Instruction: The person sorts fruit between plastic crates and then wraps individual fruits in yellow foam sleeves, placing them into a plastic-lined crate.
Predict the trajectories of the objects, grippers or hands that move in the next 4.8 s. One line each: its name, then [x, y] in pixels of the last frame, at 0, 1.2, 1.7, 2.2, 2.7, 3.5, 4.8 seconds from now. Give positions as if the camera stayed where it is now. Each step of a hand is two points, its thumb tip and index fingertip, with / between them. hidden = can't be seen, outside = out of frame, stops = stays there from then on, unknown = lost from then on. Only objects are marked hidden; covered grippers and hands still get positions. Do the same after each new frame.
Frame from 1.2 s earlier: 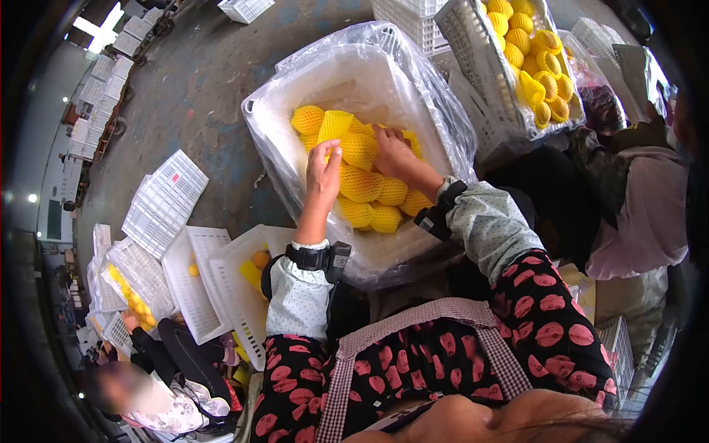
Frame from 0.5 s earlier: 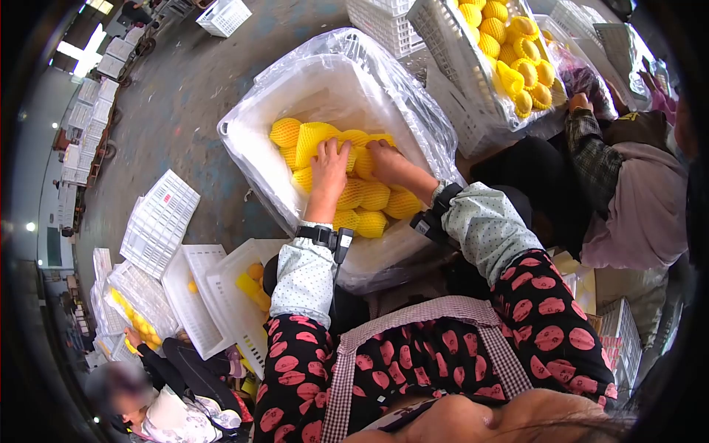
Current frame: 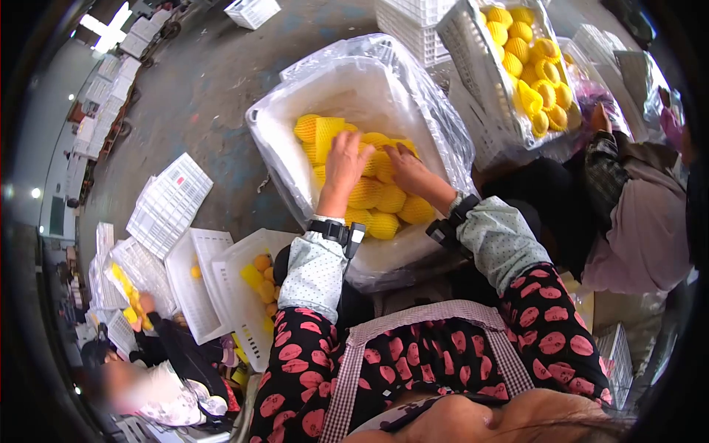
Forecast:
stretched yellow foam net sleeve: [329, 136] [302, 311] [233, 318] [264, 310] [278, 221] [364, 153] hidden
flat yellow foam sleeve: hidden [270, 328] [270, 328] [270, 328] [262, 313] [247, 284] [235, 338]
flat yellow foam sleeve: hidden [276, 254] [276, 254] [276, 254] [276, 254] [276, 254] [250, 324]
left hand: [366, 156]/[360, 132] [275, 295]/[280, 292] [223, 303]/[225, 297] [260, 315]/[264, 302] [252, 323]/[253, 320] [245, 283]/[244, 280] [244, 334]/[226, 326]
right hand: [393, 174]/[387, 149] [312, 305]/[313, 299] [230, 312]/[224, 310] [255, 298]/[258, 299] [283, 213]/[279, 206] [381, 167]/[381, 158] [278, 309]/[277, 304]

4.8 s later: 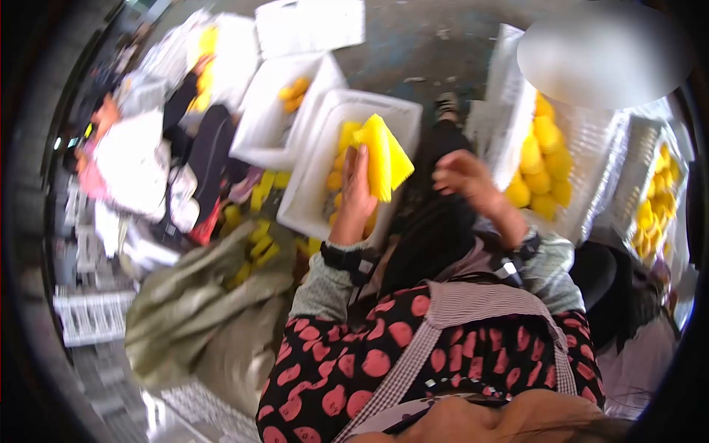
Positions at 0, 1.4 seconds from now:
left hand: [377, 165]/[362, 141] [292, 302]/[295, 308]
right hand: [446, 172]/[444, 166] [514, 170]/[509, 172]

